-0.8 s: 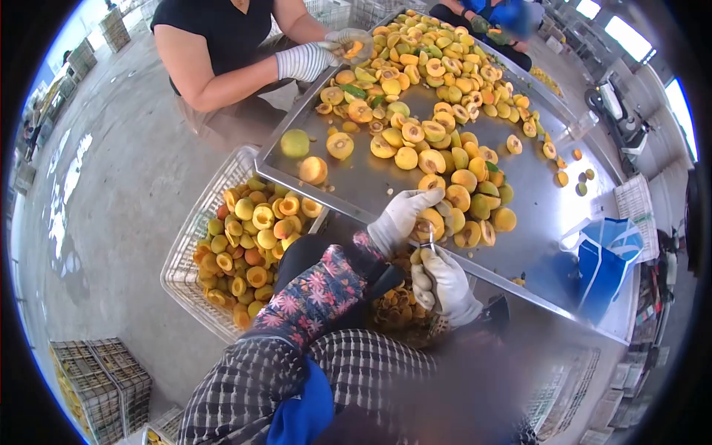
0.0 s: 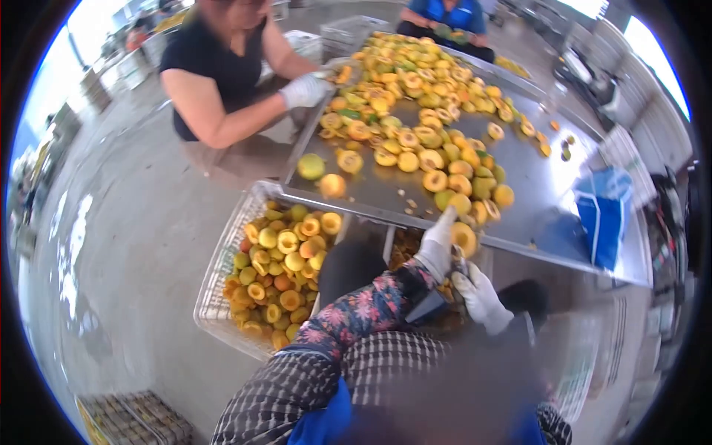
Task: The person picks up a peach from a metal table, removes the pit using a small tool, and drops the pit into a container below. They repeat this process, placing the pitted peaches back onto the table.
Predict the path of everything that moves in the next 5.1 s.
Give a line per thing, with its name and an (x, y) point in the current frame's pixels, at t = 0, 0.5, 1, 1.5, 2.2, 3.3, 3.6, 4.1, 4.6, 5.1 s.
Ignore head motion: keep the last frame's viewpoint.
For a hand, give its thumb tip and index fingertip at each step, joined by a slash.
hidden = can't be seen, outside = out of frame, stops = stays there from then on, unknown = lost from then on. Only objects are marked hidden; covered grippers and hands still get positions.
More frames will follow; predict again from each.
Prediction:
metal pitting tool: (461, 263) (473, 288) (479, 261) (456, 193) (462, 213) (457, 233) (465, 227) (479, 243) (474, 271) (470, 296)
yellow peach half: (463, 239) (446, 229) hidden hidden hidden hidden hidden hidden hidden hidden
yellow peach half: (435, 180) (435, 180) (440, 181) (424, 178) (445, 202) (449, 213) (453, 213) (477, 218) (466, 238) hidden
left hand: (451, 205)/(465, 210) (443, 202)/(449, 207) (445, 185)/(441, 166) (423, 161)/(427, 160) (435, 184)/(447, 172) (450, 181)/(454, 197) (451, 179)/(459, 197) (482, 207)/(480, 220) (465, 204)/(472, 218) (391, 198)/(380, 181)
right hand: (454, 275)/(453, 274) (478, 300)/(481, 285) (485, 277)/(482, 257) (458, 210)/(460, 207) (463, 228)/(470, 218) (457, 243)/(459, 227) (465, 236)/(459, 244) (480, 252)/(473, 263) (476, 286)/(473, 284) (479, 307)/(474, 282)

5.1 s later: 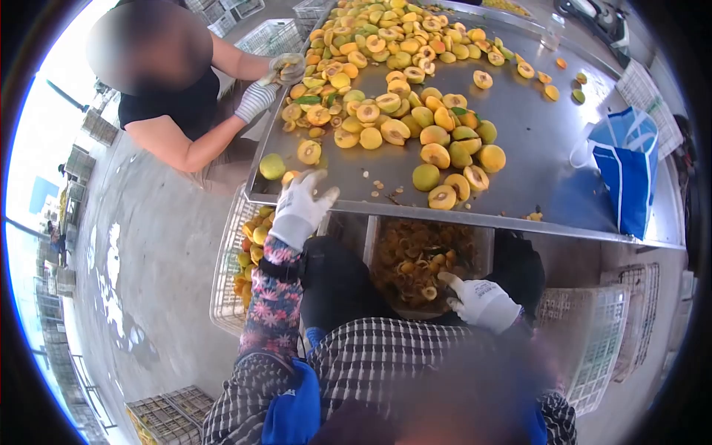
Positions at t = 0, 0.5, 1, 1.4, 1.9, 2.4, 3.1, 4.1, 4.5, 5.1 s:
metal pitting tool: (444, 289) (437, 260) (420, 179) (405, 193) (412, 195) (410, 215) (403, 222) (448, 281) (444, 280) (445, 204)
yellow peach half: (395, 131) (400, 136) (388, 174) (398, 168) (398, 181) (399, 189) (396, 204) (357, 207) hidden hidden
yellow peach half: (435, 156) (435, 156) (435, 156) (435, 156) (435, 156) (435, 156) (435, 156) (435, 156) (435, 156) (415, 161)
left hand: (336, 190)/(325, 173) (400, 139)/(397, 118) (379, 184)/(388, 162) (368, 156)/(398, 147) (359, 162)/(394, 152) (367, 169)/(395, 164) (380, 170)/(402, 183) (364, 198)/(360, 200) (404, 166)/(399, 143) (407, 163)/(410, 146)
right hand: (453, 302)/(449, 272) (440, 276)/(443, 254) (411, 195)/(419, 159) (408, 197)/(404, 169) (409, 216)/(421, 198) (408, 231)/(413, 207) (400, 232)/(396, 243) (449, 295)/(447, 286) (448, 291)/(447, 270) (442, 224)/(446, 202)

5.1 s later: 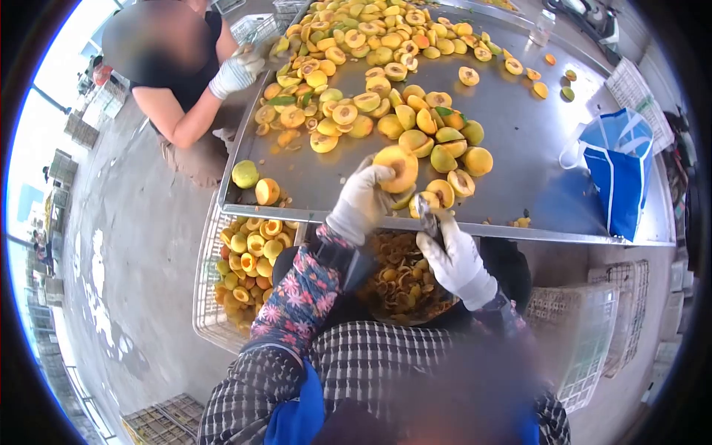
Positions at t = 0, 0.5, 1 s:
metal pitting tool: (428, 219) (399, 208) (395, 228)
yellow peach half: (395, 169) (382, 193) (383, 206)
left hand: (387, 173)/(390, 153) (358, 169)/(383, 165) (377, 180)/(395, 185)
right hand: (425, 241)/(429, 216) (401, 228)/(411, 213) (393, 246)/(399, 223)

